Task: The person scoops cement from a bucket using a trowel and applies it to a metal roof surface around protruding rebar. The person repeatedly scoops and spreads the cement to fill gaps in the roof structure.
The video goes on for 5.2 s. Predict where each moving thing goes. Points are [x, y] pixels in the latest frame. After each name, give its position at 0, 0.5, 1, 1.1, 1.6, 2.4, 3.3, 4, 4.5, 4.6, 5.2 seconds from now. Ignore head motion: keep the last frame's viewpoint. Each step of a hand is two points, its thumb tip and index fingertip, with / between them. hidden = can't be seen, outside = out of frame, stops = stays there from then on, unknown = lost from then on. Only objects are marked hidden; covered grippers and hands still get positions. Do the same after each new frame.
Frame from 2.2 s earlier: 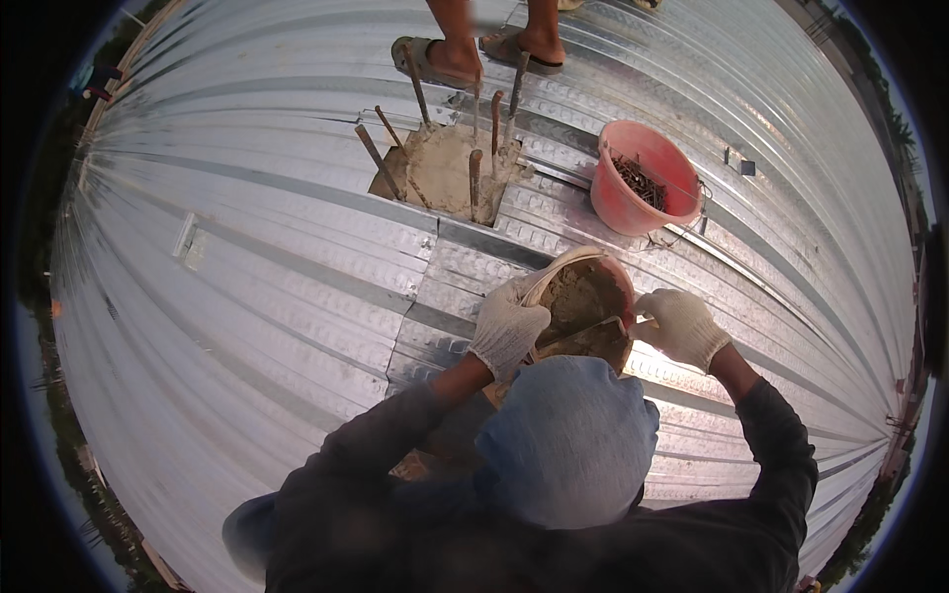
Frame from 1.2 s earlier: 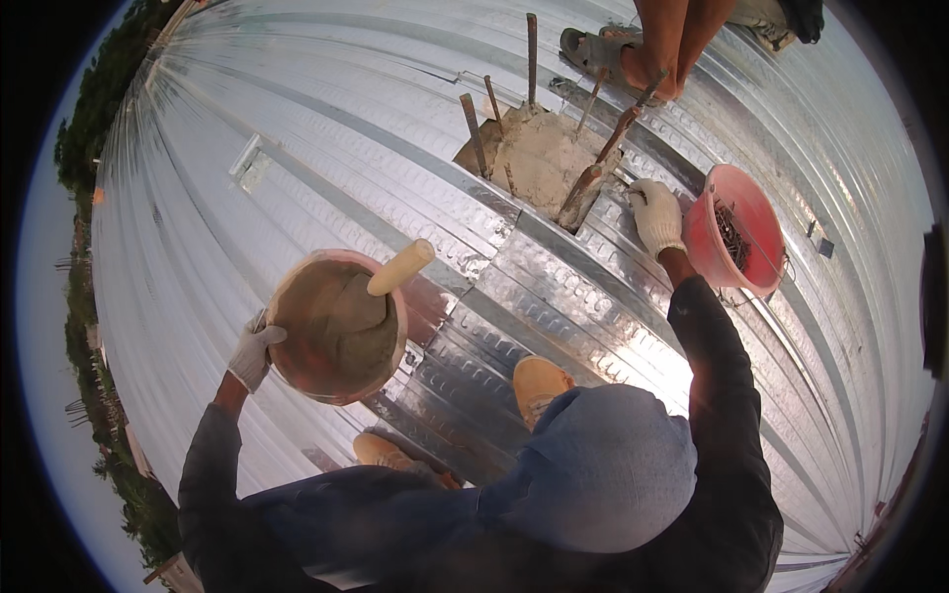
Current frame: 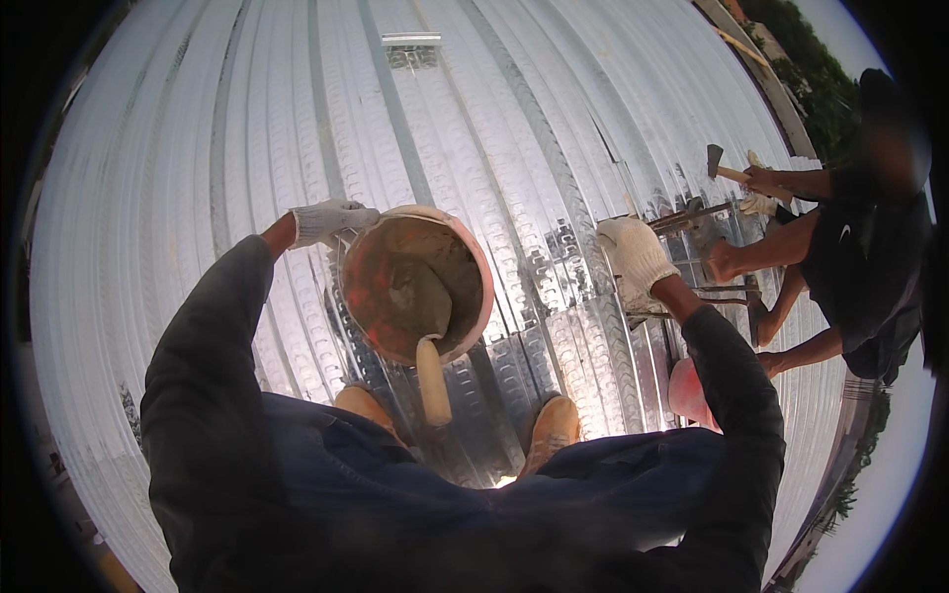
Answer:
pink cement bucket: [417, 286] [400, 283] [393, 280] [391, 278] [392, 271] [480, 284] [482, 280] [468, 295] [433, 285] [417, 286] [403, 288]
wooden-handled trowel: [427, 326] [414, 326] [403, 321] [400, 320] [413, 342] [504, 331] [516, 293] [492, 312] [471, 336] [437, 320] [431, 316]
left hand: [378, 215]/[375, 230] [354, 226]/[348, 241] [344, 199]/[348, 233] [344, 198]/[345, 233] [353, 200]/[359, 220] [469, 196]/[450, 215] [493, 191]/[466, 211] [455, 206]/[443, 228] [424, 200]/[413, 218] [400, 204]/[395, 221] [380, 204]/[378, 220]
right hand: [600, 242]/[603, 238] [603, 224]/[602, 222] [552, 304]/[553, 300] [548, 305]/[550, 300] [449, 329]/[458, 299] [497, 371]/[509, 366] [554, 331]/[558, 317] [523, 351]/[532, 337] [473, 361]/[498, 322] [464, 336]/[484, 307] [468, 320]/[474, 290]

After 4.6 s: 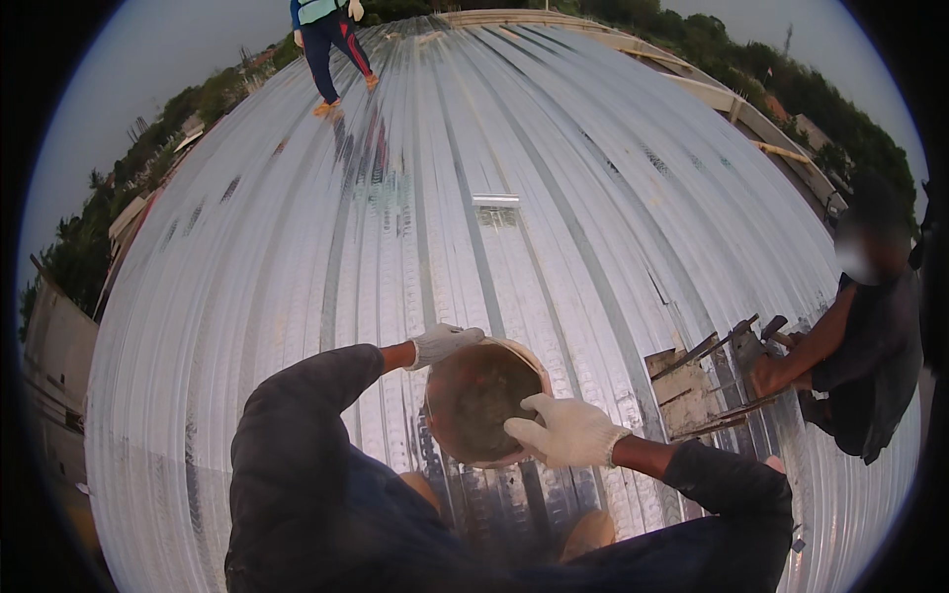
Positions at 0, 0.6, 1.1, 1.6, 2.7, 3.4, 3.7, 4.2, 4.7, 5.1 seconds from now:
pink cement bucket: [488, 402] [475, 400] [480, 397] [471, 398] stops
wooden-handled trowel: [500, 430] [496, 430] [502, 431] [474, 434] [467, 432] [476, 434] [475, 434] [467, 432] stops
left hand: [482, 333]/[477, 348] [467, 332]/[464, 347] [472, 329]/[469, 346] [455, 333]/[450, 353] [452, 326]/[450, 350] [457, 330]/[457, 350] [458, 329]/[458, 349] [455, 326]/[452, 346] stops
right hand: [512, 426]/[536, 415] [521, 424]/[532, 406] [525, 421]/[533, 404] [518, 424]/[526, 393] [513, 425]/[522, 409] [514, 426]/[522, 404] [513, 424]/[524, 410] [509, 424]/[519, 403] [511, 423]/[524, 406] [514, 424]/[525, 408]

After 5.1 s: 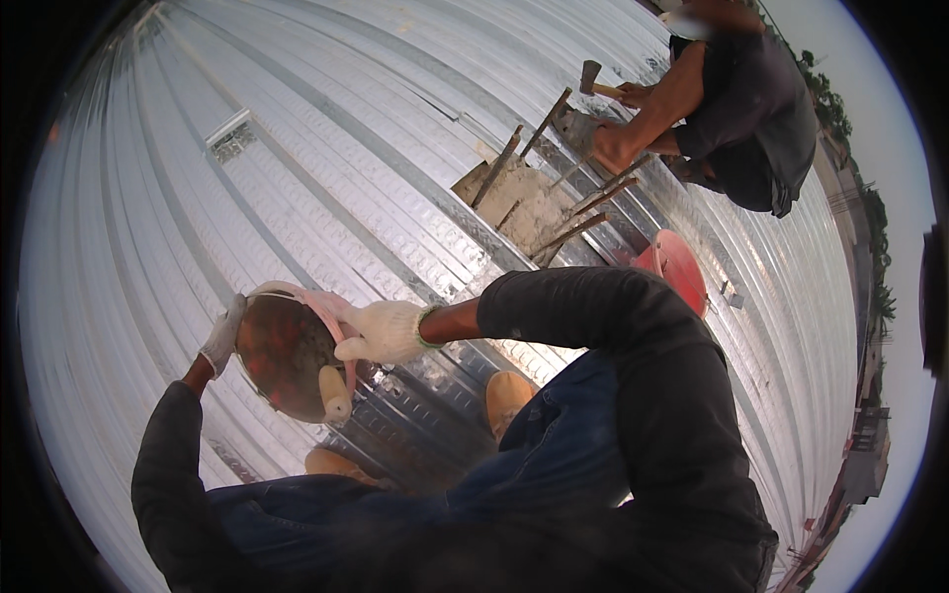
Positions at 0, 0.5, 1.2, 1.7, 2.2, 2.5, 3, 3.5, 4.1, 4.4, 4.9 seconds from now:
pink cement bucket: [297, 351] [297, 351] [294, 352] [295, 351] [297, 351] [296, 352] [296, 352] [295, 351] [290, 347] [286, 352] [330, 342]
wooden-handled trowel: [329, 378] [328, 378] [324, 381] [327, 380] [327, 380] [325, 379] [326, 379] [325, 378] [303, 376] [306, 385] [399, 362]
left hand: [240, 292]/[256, 302] [240, 294]/[258, 302] [234, 295]/[255, 304] [238, 294]/[256, 304] [239, 295]/[260, 303] [239, 296]/[258, 304] [238, 295]/[258, 301] [235, 296]/[254, 300] [226, 289]/[259, 301] [221, 306]/[248, 313] [274, 276]/[286, 300]
right hand: [344, 354]/[350, 325] [343, 355]/[350, 321] [341, 355]/[348, 328] [341, 355]/[350, 327] [341, 355]/[352, 326] [341, 356]/[353, 324] [341, 356]/[354, 323] [340, 356]/[352, 323] [335, 358]/[353, 341] [332, 358]/[354, 349] [377, 335]/[423, 312]

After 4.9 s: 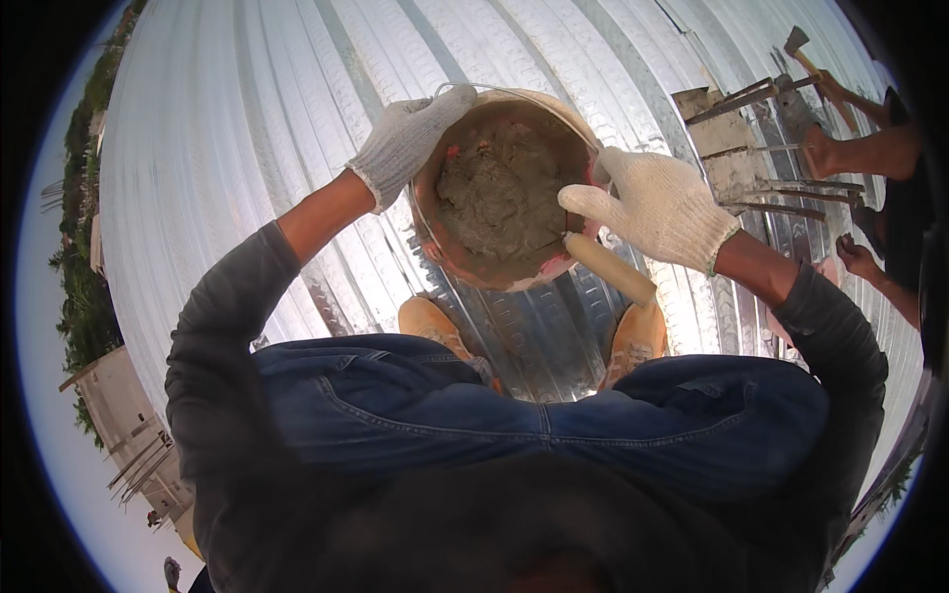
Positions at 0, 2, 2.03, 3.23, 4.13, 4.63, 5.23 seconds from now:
pink cement bucket: [506, 188] [545, 183] [545, 182] [613, 174] [605, 151] [571, 136] [560, 142]
wooden-handled trowel: [571, 243] [574, 247] [575, 249] [675, 181] [639, 203] [724, 288] [743, 197]
left hand: [468, 91]/[461, 127] [521, 78]/[512, 111] [519, 76]/[511, 109] [637, 80]/[601, 103] [587, 42]/[574, 60] [539, 22]/[539, 43] [522, 29]/[522, 50]
right hand: [570, 204]/[620, 203] [585, 264]/[603, 274] [586, 266]/[604, 274] [701, 233]/[715, 227] [668, 248]/[658, 261] [739, 331]/[725, 356] [733, 257]/[742, 254]

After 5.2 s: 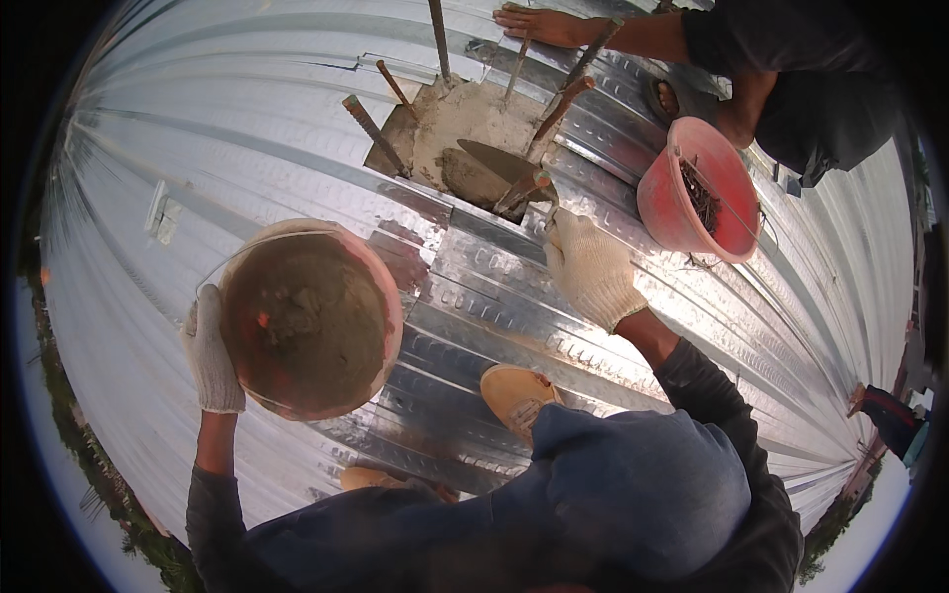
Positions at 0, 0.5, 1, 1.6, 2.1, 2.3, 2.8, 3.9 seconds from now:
pink cement bucket: [310, 319] [310, 319] [322, 316] [342, 325] [321, 326] [329, 331] [319, 327] [328, 314]
wooden-handled trowel: [516, 172] [505, 206] [552, 182] [393, 255] [364, 331] [376, 249] [351, 362] [363, 336]
left hand: [206, 288]/[227, 288] [205, 290]/[226, 287] [219, 283]/[239, 285] [270, 260]/[286, 275] [232, 276]/[265, 288] [246, 279]/[276, 293] [227, 290]/[261, 296] [236, 259]/[261, 267]
right hand: [554, 243]/[565, 227] [555, 255]/[558, 240] [575, 262]/[583, 247] [465, 307]/[479, 284] [412, 357]/[424, 329] [434, 284]/[453, 255] [379, 394]/[413, 384] [402, 368]/[437, 364]

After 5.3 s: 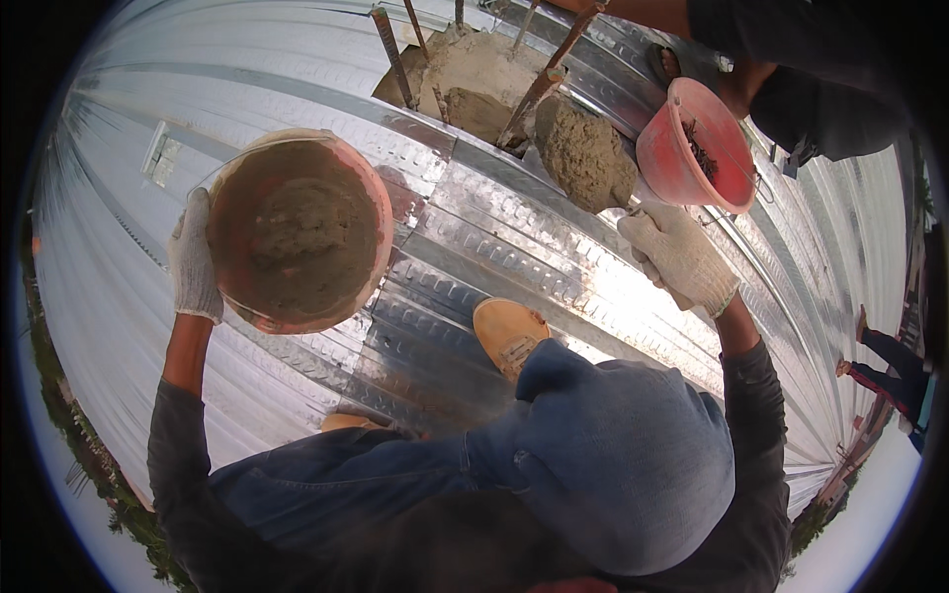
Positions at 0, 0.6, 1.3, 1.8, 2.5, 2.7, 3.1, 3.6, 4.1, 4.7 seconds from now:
pink cement bucket: [300, 231] [305, 239] [307, 232] [308, 231] [314, 229] [314, 232] [328, 232] [335, 231] [334, 211] [315, 242]
wooden-handled trowel: [592, 163] [506, 80] [492, 104] [553, 139] [570, 153] [596, 171] [384, 173] [358, 143] [354, 143] [382, 231]
left hand: [198, 194]/[220, 193] [199, 204]/[220, 201] [208, 182]/[227, 183] [208, 184]/[227, 186] [216, 177]/[239, 183] [220, 179]/[244, 186] [254, 162]/[273, 189] [263, 159]/[282, 187] [279, 127]/[295, 145] [241, 186]/[265, 198]
right hand: [619, 221]/[633, 247] [542, 147]/[547, 134] [547, 166]/[546, 152] [614, 188]/[606, 167] [643, 200]/[634, 176] [636, 242]/[639, 219] [467, 243]/[467, 214] [430, 221]/[426, 200] [434, 172]/[430, 155] [423, 260]/[450, 249]

